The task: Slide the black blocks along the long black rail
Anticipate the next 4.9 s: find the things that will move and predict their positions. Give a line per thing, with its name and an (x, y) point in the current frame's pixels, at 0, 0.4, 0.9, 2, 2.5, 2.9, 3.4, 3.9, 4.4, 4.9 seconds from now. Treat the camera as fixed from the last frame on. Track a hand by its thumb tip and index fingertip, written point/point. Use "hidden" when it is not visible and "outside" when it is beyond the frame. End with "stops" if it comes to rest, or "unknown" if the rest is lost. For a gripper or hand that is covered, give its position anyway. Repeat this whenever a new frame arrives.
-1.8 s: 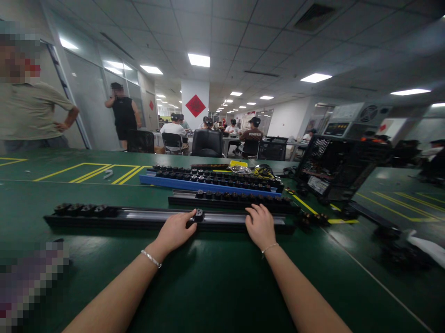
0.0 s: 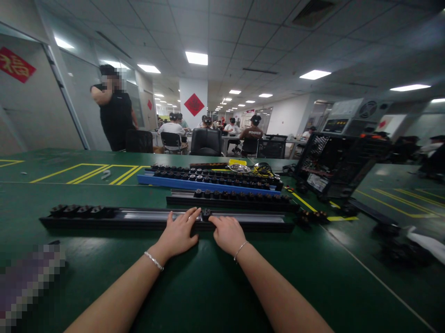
small black block: (207, 214) (208, 214) (212, 214) (223, 215) (225, 215) (228, 215) (231, 215) (237, 215) (242, 214) (241, 215)
right hand: (217, 229)/(208, 220) (220, 228)/(210, 220) (225, 228)/(215, 221) (237, 227)/(226, 221) (242, 226)/(229, 221) (246, 225)/(232, 221) (250, 226)/(235, 221) (255, 225)/(241, 221) (238, 214)/(237, 208) (236, 215)/(236, 211)

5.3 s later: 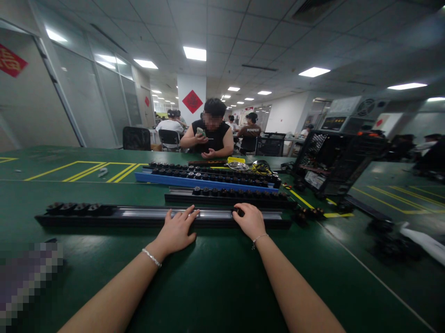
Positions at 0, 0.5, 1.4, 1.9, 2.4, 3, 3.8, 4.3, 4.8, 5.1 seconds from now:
small black block: (240, 212) (244, 211) (259, 211) (267, 211) (270, 212) (281, 212) (292, 212) (295, 214) (308, 220) hidden
right hand: (235, 212)/(234, 208) (239, 212)/(238, 208) (254, 213)/(252, 209) (262, 213)/(260, 209) (266, 212)/(265, 209) (276, 212)/(274, 209) (286, 212)/(287, 207) (289, 212)/(292, 210) (300, 219)/(305, 216) (304, 221)/(312, 215)

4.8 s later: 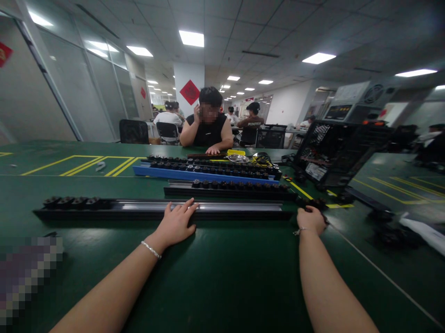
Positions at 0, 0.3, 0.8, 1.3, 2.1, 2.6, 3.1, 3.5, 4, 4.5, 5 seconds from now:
small black block: (103, 203) (103, 203) (103, 203) (112, 202) (108, 204) (108, 205) (109, 204) (116, 203) (118, 201) stops
left hand: (194, 225)/(199, 204) (192, 223)/(198, 205) (162, 199)/(158, 189) (124, 201)/(109, 200) (123, 203)/(112, 201) (125, 204)/(116, 202) (126, 204)/(118, 201) (133, 203)/(125, 200) (131, 203)/(127, 200) (131, 203)/(128, 200) (133, 203)/(131, 200)
right hand: (301, 210)/(305, 207) (305, 212)/(312, 206) (296, 201)/(296, 193) (269, 204)/(264, 201) (270, 204)/(264, 201) (271, 204)/(265, 200) (273, 204)/(268, 201) (278, 203)/(276, 205) (278, 204)/(277, 209) stops

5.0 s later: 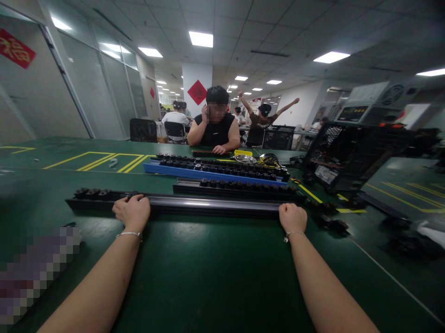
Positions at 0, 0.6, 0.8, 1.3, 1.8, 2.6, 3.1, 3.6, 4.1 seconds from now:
small black block: (134, 196) (137, 196) (139, 197) (139, 197) (145, 197) (152, 197) (155, 197) (166, 198) (171, 198)
left hand: (144, 198)/(141, 196) (149, 200)/(144, 199) (144, 198)/(133, 197) (142, 197)/(133, 195) (150, 197)/(142, 195) (156, 197)/(149, 196) (159, 197)/(153, 196) (170, 198)/(164, 198) (170, 199)/(169, 198)

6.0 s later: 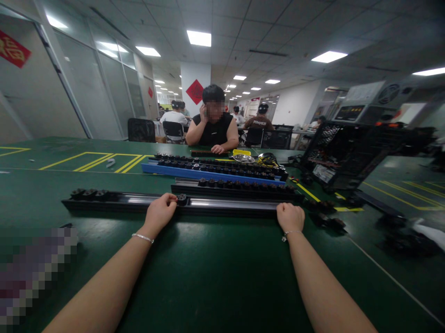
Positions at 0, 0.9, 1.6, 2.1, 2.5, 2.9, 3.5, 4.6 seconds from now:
small black block: (182, 199) (190, 200) (196, 200) (199, 200) (200, 200) (203, 200) (205, 201) (212, 201)
left hand: (173, 202)/(176, 200) (181, 206)/(185, 201) (185, 209)/(190, 201) (188, 212)/(193, 201) (190, 214)/(193, 204) (190, 215)/(194, 204) (191, 217)/(198, 205) (197, 221)/(205, 205)
right hand: (282, 206)/(280, 212) (282, 205)/(280, 213) (282, 205)/(280, 213) (282, 205)/(280, 213) (282, 206)/(279, 212) (282, 205)/(279, 213) (279, 205)/(276, 212) (208, 203)/(211, 196)

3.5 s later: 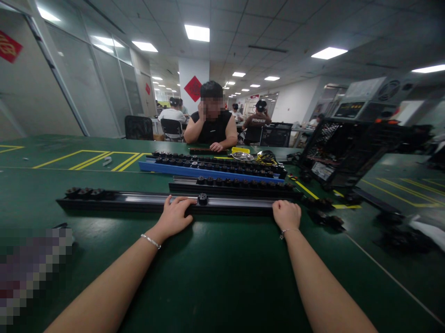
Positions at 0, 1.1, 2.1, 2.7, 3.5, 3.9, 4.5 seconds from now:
small black block: (203, 199) (210, 199) (218, 199) (224, 199) (229, 198) (231, 199) (235, 200)
right hand: (277, 203)/(275, 210) (207, 201)/(210, 194) (217, 201)/(218, 195) (222, 201)/(223, 195) (227, 201)/(228, 195) (228, 202)/(228, 196) (233, 201)/(233, 196)

